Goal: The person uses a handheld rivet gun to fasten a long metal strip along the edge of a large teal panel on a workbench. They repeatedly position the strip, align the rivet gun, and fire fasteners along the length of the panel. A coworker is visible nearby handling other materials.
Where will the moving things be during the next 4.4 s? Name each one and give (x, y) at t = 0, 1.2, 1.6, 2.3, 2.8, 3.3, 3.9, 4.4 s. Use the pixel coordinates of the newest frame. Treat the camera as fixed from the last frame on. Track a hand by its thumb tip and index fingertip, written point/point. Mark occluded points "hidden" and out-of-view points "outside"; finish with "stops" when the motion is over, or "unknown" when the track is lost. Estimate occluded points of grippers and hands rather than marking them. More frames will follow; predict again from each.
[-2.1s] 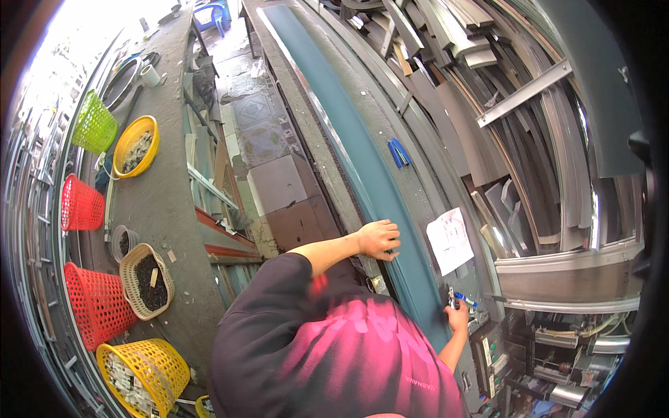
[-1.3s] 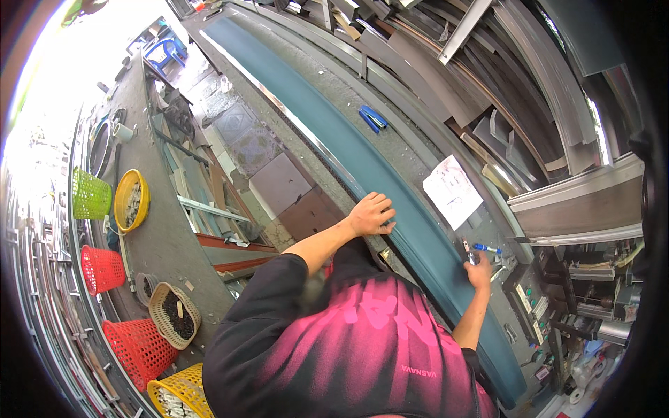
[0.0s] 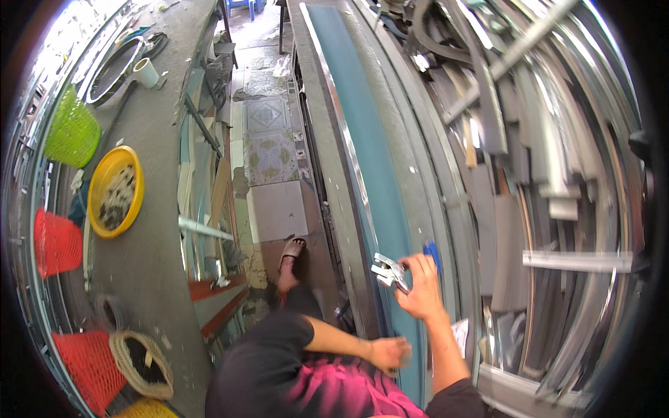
silver handheld rivet tool: (391, 273) (308, 74) (307, 73) (312, 124) (331, 292) (298, 315) (309, 283) (355, 348)
long teal panel: (408, 329) (408, 266) (405, 260) (399, 268) (400, 331) (406, 345) (405, 339) (403, 352)
long shiny metal strip: (389, 329) (367, 214) (366, 213) (383, 270) (378, 329) (384, 354) (385, 345) (385, 358)
left hand: (392, 374)/(402, 364) (335, 284)/(345, 282) (332, 277)/(343, 276) (357, 285)/(370, 283) (384, 354)/(398, 356) (379, 357)/(395, 365) (375, 354)/(391, 362) (372, 355)/(390, 358)
right hand: (398, 286)/(402, 262) (321, 80)/(318, 64) (319, 81)/(318, 66) (315, 139)/(321, 125) (334, 314)/(339, 276) (305, 335)/(316, 303) (305, 308)/(326, 282) (345, 362)/(368, 350)

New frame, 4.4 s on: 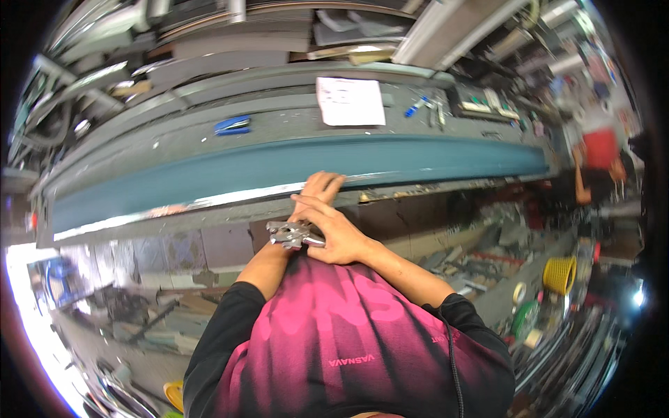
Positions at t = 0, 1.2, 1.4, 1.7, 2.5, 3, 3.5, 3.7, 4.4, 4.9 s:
silver handheld rivet tool: (295, 235) (473, 202) (468, 194) (470, 195) (462, 214) (424, 198) (400, 192) (401, 192) (392, 187) (385, 191)
long teal panel: (340, 160) (327, 161) (328, 163) (345, 163) (353, 161) (344, 160) (361, 161) (374, 160) (369, 155) (368, 156)
long shiny metal strip: (343, 182) (328, 187) (329, 187) (346, 188) (353, 190) (348, 188) (364, 189) (378, 187) (369, 182) (367, 179)
left hand: (335, 196)/(343, 177) (329, 191)/(313, 177) (329, 189)/(301, 183) (317, 193)/(288, 184) (318, 197)/(313, 187) (320, 198)/(314, 188) (329, 197)/(327, 189) (348, 195)/(350, 186) (344, 188)/(347, 184) (347, 176)/(346, 172)
right hand: (312, 246)/(301, 221) (461, 210)/(469, 193) (458, 204)/(464, 186) (460, 203)/(479, 186) (452, 217)/(454, 210) (421, 214)/(415, 194) (399, 207)/(397, 192) (400, 207)/(398, 193) (390, 202)/(390, 183) (380, 207)/(384, 186)

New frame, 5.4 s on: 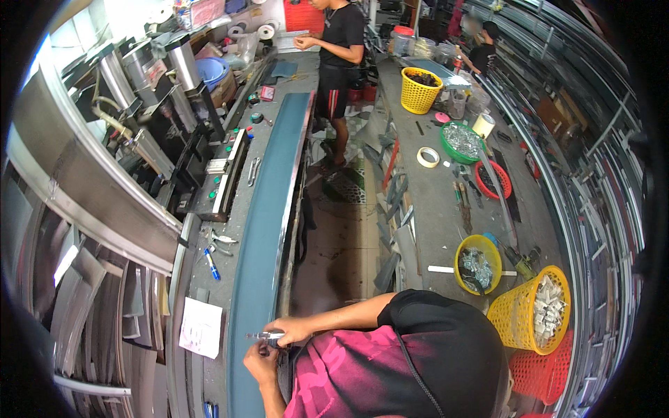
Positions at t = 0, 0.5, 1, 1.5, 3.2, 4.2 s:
silver handheld rivet tool: (267, 335) (269, 336) (276, 328) (284, 323) stops
long teal panel: (249, 326) (245, 340) (251, 344) (251, 348) (259, 338) (260, 351)
long shiny metal strip: (271, 340) (269, 347) (278, 351) (279, 352) (238, 333) (237, 345)
left hand: (269, 347)/(262, 341) (267, 346)/(261, 341) (281, 347)/(275, 341) (287, 347)/(279, 344) (243, 343)/(236, 343) (218, 356)/(225, 343)
right hand: (279, 345)/(265, 336) (282, 345)/(268, 338) (289, 339)/(274, 333) (295, 331)/(282, 329) stops

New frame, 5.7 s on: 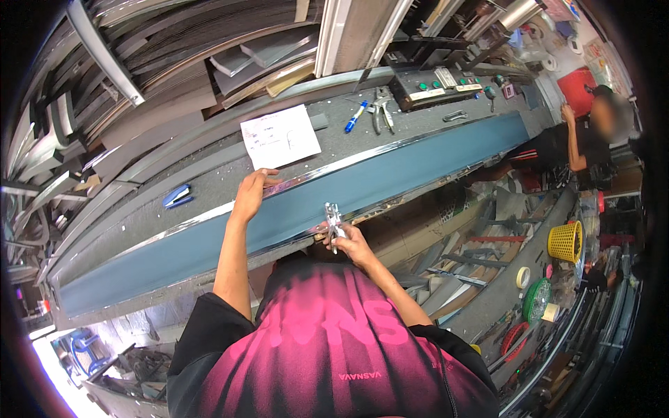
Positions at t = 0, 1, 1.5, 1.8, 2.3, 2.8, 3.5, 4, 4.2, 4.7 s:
silver handheld rivet tool: (334, 224) (333, 222) (333, 221) (333, 222) (326, 219) (325, 217) (321, 211) (321, 221) (323, 223) (323, 227)
long shiny metal strip: (289, 184) (284, 183) (284, 183) (284, 183) (304, 228) (304, 228) (307, 226) (311, 231) stops
left hand: (264, 170)/(276, 173) (265, 170)/(276, 172) (266, 170)/(276, 173) (266, 170)/(276, 173) (272, 181)/(274, 177) (274, 187)/(276, 180) (305, 241)/(313, 243) (302, 231)/(312, 234) (299, 228)/(307, 236) (300, 230)/(306, 238)
right hand: (333, 241)/(324, 224) (330, 238)/(323, 223) (330, 238)/(322, 222) (331, 238)/(323, 223) (320, 236)/(316, 223) (319, 232)/(315, 223) (316, 229)/(314, 228) (316, 236)/(315, 233) (318, 238)/(314, 234) (320, 242)/(315, 235)

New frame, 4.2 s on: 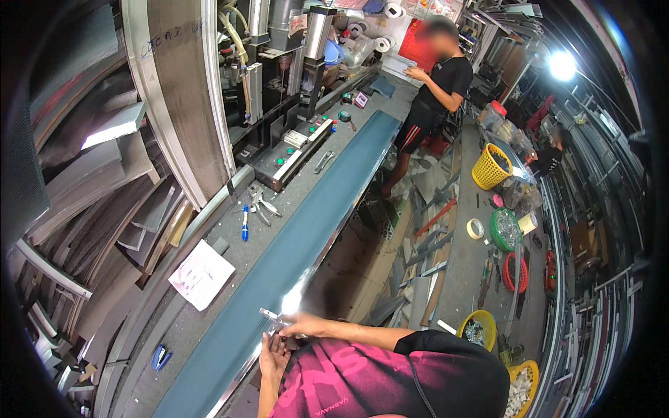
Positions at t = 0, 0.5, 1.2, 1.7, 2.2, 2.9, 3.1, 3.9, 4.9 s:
silver handheld rivet tool: (276, 318) (279, 320) (275, 319) (291, 312) (331, 291) (321, 316) (311, 321) (305, 324) (297, 332)
right hand: (279, 331)/(276, 330) (284, 333)/(278, 330) (282, 332)/(276, 327) (296, 323)/(289, 309) (327, 311)/(327, 299) (326, 327)/(318, 322) (314, 335)/(314, 325) (308, 340)/(313, 331) (299, 347)/(304, 339)

